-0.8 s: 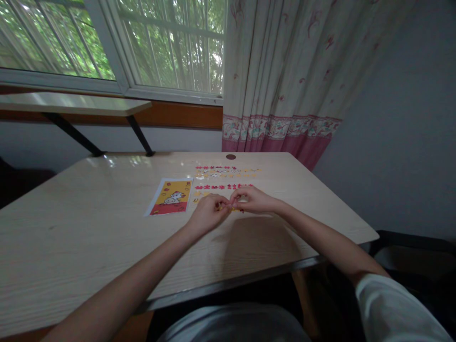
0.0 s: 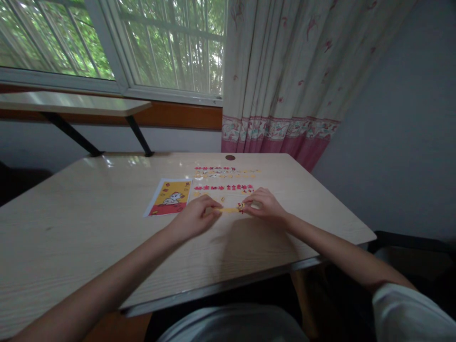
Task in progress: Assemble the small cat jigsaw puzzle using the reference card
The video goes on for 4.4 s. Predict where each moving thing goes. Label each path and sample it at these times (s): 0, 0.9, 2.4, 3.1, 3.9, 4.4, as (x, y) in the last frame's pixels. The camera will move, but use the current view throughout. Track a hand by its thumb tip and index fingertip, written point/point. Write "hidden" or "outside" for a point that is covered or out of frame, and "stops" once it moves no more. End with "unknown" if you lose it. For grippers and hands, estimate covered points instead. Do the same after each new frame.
left hand: (221, 212)/(223, 210) (213, 225)/(220, 217) (204, 222)/(216, 215) (204, 221)/(217, 213) (205, 220)/(216, 213) (195, 210)/(197, 209)
right hand: (242, 209)/(243, 204) (246, 213)/(245, 210) (245, 210)/(243, 207) (245, 211)/(243, 209) (248, 208)/(245, 206) (270, 191)/(267, 190)

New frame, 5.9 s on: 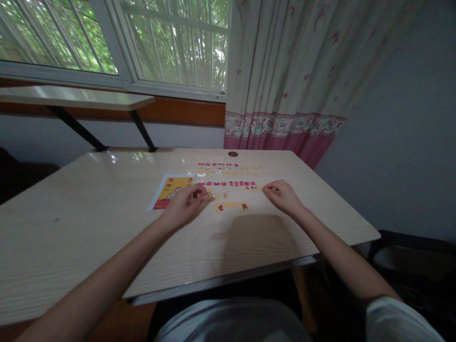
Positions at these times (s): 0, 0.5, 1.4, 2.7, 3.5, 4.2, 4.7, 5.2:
yellow puzzle piece with black strokes: (211, 197) (206, 194) (198, 197) hidden (198, 196) stops
yellow puzzle piece with dark marks: (207, 197) (207, 197) (207, 197) (220, 199) (230, 204) (243, 194) (246, 211) (246, 213)
left hand: (207, 196)/(206, 198) (207, 190)/(205, 190) (198, 194)/(198, 195) (219, 198)/(215, 200) (228, 207)/(223, 208) (207, 204)/(209, 203) (209, 208)/(213, 206) (208, 209)/(213, 207)
right hand: (266, 190)/(263, 190) (260, 194)/(258, 195) (261, 194)/(259, 195) (249, 200)/(247, 201) (232, 208)/(231, 203) (246, 196)/(245, 192) (248, 213)/(249, 210) (250, 215)/(248, 209)

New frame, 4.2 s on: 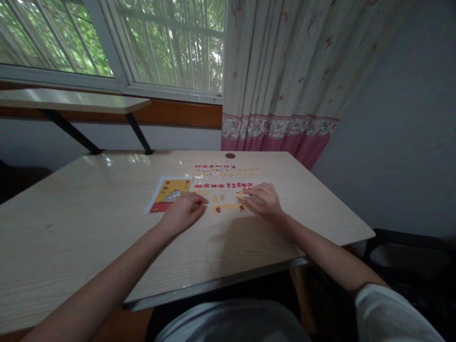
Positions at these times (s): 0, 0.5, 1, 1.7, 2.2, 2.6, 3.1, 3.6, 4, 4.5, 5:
yellow puzzle piece with dark marks: (240, 196) (244, 212) stops
left hand: (205, 206)/(207, 205) (206, 211)/(211, 209) (205, 211)/(211, 209) (209, 215)/(214, 214) (208, 217)/(214, 217) (208, 217)/(213, 218) (208, 217)/(215, 214) stops
right hand: (243, 198)/(242, 193) (246, 215)/(247, 211) (248, 217)/(246, 210) (247, 215)/(245, 216) (247, 211)/(243, 207) (246, 213)/(243, 210) (246, 213)/(244, 209) (246, 212)/(243, 209) (247, 212)/(244, 210) (248, 198)/(247, 196) (244, 195)/(244, 192)

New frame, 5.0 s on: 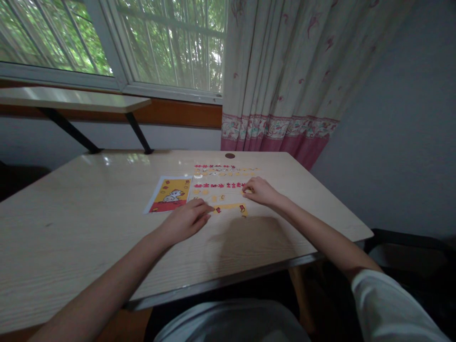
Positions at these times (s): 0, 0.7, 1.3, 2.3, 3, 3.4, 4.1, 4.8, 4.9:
yellow puzzle piece with red spot: (244, 191) (230, 203) (219, 207) (217, 216) stops
left hand: (208, 215)/(214, 212) (214, 212)/(219, 212) (216, 208)/(215, 213) (204, 215)/(211, 214) (206, 217)/(212, 216) (205, 216)/(214, 214) (206, 222)/(221, 217) (208, 218)/(223, 214) (207, 218)/(223, 214)
right hand: (244, 195)/(244, 192) (232, 205)/(229, 202) (222, 211)/(221, 204) (219, 219)/(219, 212) (221, 220)/(217, 215) (233, 209)/(225, 204) (245, 213)/(240, 205) stops

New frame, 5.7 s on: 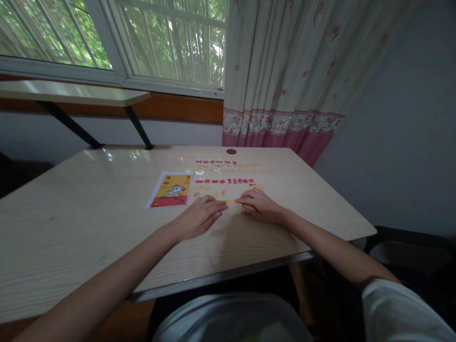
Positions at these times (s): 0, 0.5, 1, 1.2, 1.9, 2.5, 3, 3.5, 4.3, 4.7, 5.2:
yellow puzzle piece with red tip: (250, 184) (250, 184) (250, 184) (250, 184) (250, 184) (250, 184) (255, 186) (242, 194) (221, 204) (222, 207) (223, 213)
left hand: (221, 214)/(230, 208) (212, 209)/(223, 205) (208, 210)/(221, 213) (208, 211)/(221, 214) (202, 209)/(213, 209) (202, 209)/(212, 209) (202, 209)/(213, 210) (210, 208)/(220, 209) (218, 205)/(218, 211) (218, 208)/(218, 214) (204, 215)/(215, 215)
right hand: (241, 212)/(235, 203) (244, 206)/(238, 201) (245, 208)/(242, 202) (246, 208)/(242, 202) (255, 188)/(251, 184) (257, 188)/(255, 184) (257, 189)/(256, 186) (245, 194)/(243, 193) (225, 204)/(225, 204) (228, 207)/(228, 207) (225, 216)/(226, 216)

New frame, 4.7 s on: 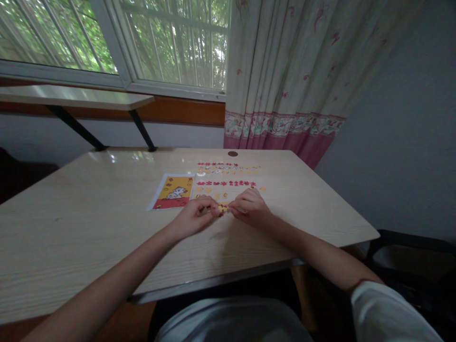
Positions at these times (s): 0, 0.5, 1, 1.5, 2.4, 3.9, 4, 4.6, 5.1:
yellow puzzle piece with black strokes: (198, 197) (198, 197) (198, 197) (198, 197) (198, 197) (198, 197) (201, 197) (219, 199) (224, 208)
left hand: (220, 210)/(220, 216) (205, 217)/(217, 217) (204, 221)/(216, 221) (206, 221)/(216, 223) (205, 221)/(220, 220) (198, 198)/(198, 197) (198, 199)/(198, 197) (217, 202)/(219, 196) (223, 207)/(226, 195)
right hand: (229, 210)/(229, 209) (226, 218)/(228, 218) (227, 220)/(226, 218) (228, 222)/(226, 222) (246, 214)/(242, 204) (248, 204)/(245, 201) (248, 204)/(245, 201) (234, 206)/(231, 200) (227, 214)/(225, 208)

